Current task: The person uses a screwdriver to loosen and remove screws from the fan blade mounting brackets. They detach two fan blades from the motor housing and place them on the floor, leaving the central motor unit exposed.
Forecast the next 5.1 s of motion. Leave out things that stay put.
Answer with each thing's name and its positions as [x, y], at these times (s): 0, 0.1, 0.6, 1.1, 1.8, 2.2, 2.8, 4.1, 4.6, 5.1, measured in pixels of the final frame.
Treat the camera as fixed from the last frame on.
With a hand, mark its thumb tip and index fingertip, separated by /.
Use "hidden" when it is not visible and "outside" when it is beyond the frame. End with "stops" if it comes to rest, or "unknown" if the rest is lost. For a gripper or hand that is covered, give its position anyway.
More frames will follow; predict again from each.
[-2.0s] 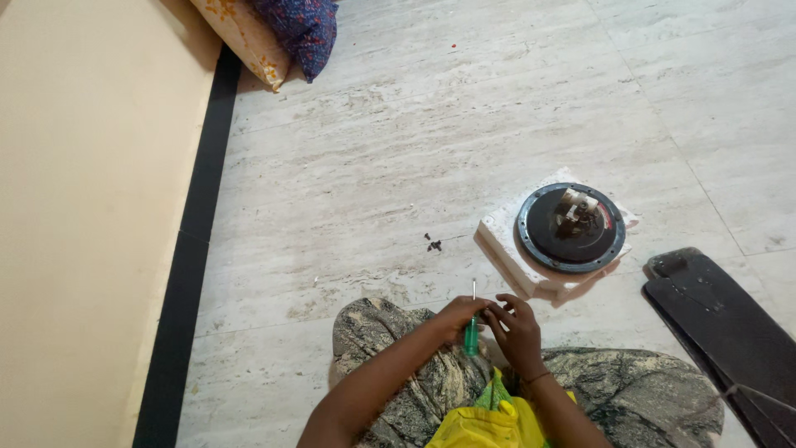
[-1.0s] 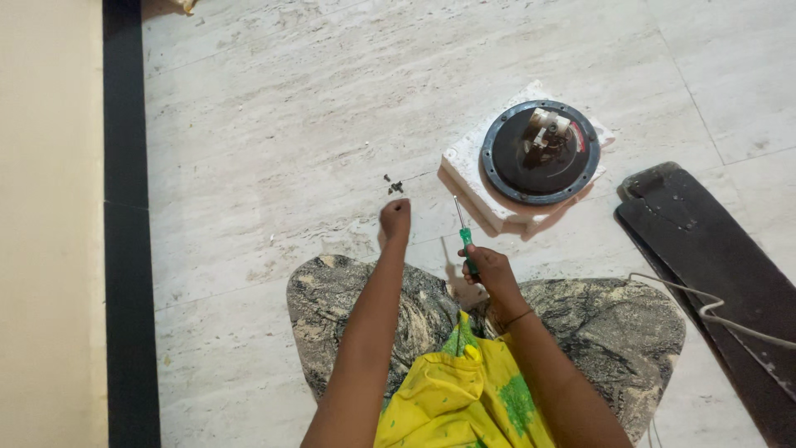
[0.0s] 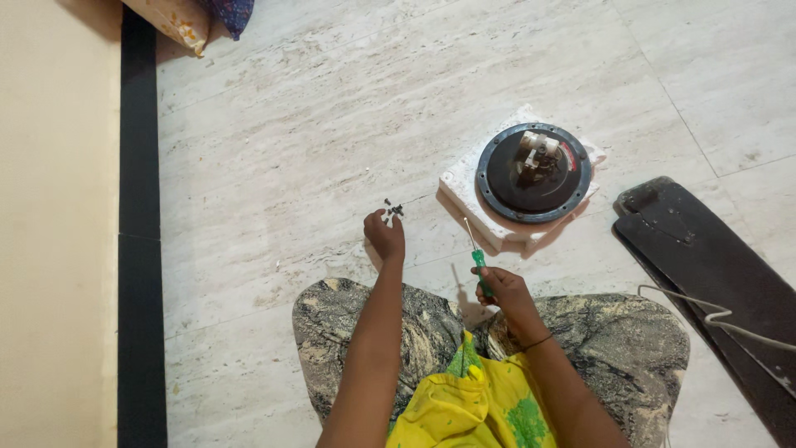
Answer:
green-handled screwdriver: [479, 259] [493, 258] [515, 272] [456, 289] [435, 287] [437, 287] [439, 289] [441, 290] [459, 296] [654, 238]
left hand: [396, 217]/[385, 211] [412, 218]/[400, 210] [466, 293]/[471, 286] [461, 278]/[475, 288] [448, 281]/[450, 283] [451, 290]/[454, 284] [453, 296]/[457, 287] [455, 293]/[461, 287] [471, 295]/[483, 284] [464, 289]/[465, 270]
right hand: [484, 270]/[472, 273] [497, 267]/[486, 268] [519, 285]/[514, 273] [469, 304]/[464, 290] [583, 238]/[595, 229] [573, 230]/[592, 207] [598, 207]/[617, 186] [581, 236]/[592, 224] [471, 327]/[475, 313] [648, 259]/[634, 256]

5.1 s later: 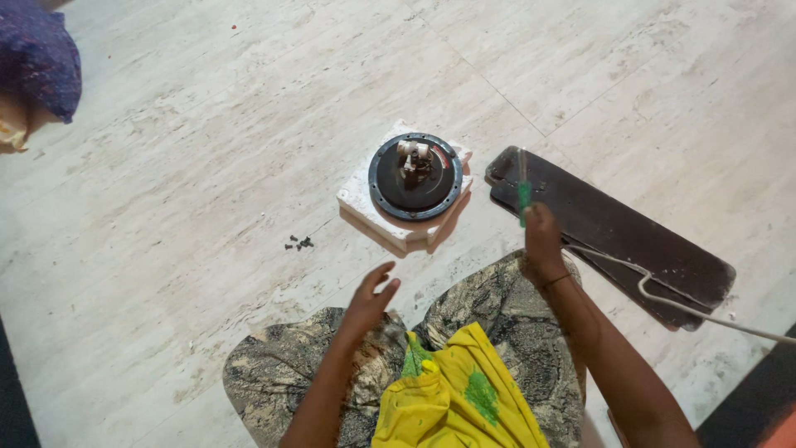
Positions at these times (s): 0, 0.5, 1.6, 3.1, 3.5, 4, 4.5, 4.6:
green-handled screwdriver: [525, 194] [600, 211] [532, 224] [460, 226] stops
left hand: [396, 282]/[392, 266] [304, 248]/[296, 236] [314, 260]/[303, 247] [303, 244]/[303, 240] [301, 246]/[301, 246] [302, 251]/[298, 253] stops
right hand: [526, 211]/[516, 212] [589, 225]/[577, 219] [517, 236]/[508, 227] [457, 246]/[451, 243] stops

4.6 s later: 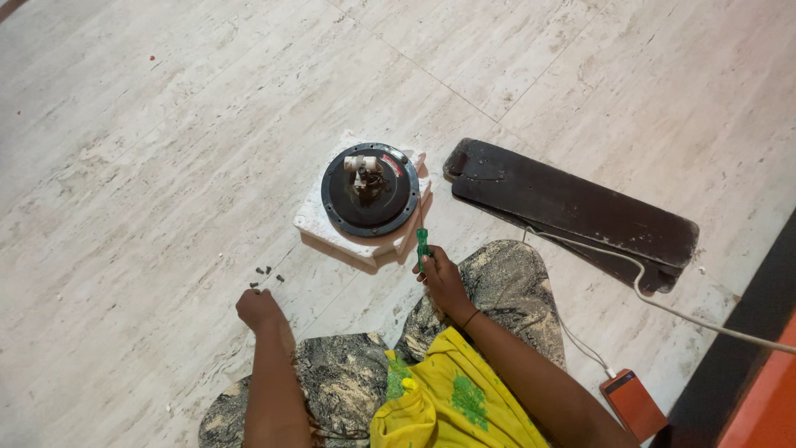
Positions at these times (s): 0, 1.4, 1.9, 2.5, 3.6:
green-handled screwdriver: [422, 236] [421, 239] [416, 248] [372, 319] [293, 313]
left hand: [266, 288]/[263, 294] [275, 277]/[259, 284] [255, 273]/[264, 271] [354, 295]/[371, 302] [262, 298]/[281, 308]
right hand: [424, 257]/[419, 255] [423, 256]/[415, 259] [421, 266]/[415, 267] [394, 333]/[386, 316] [549, 215]/[536, 223]

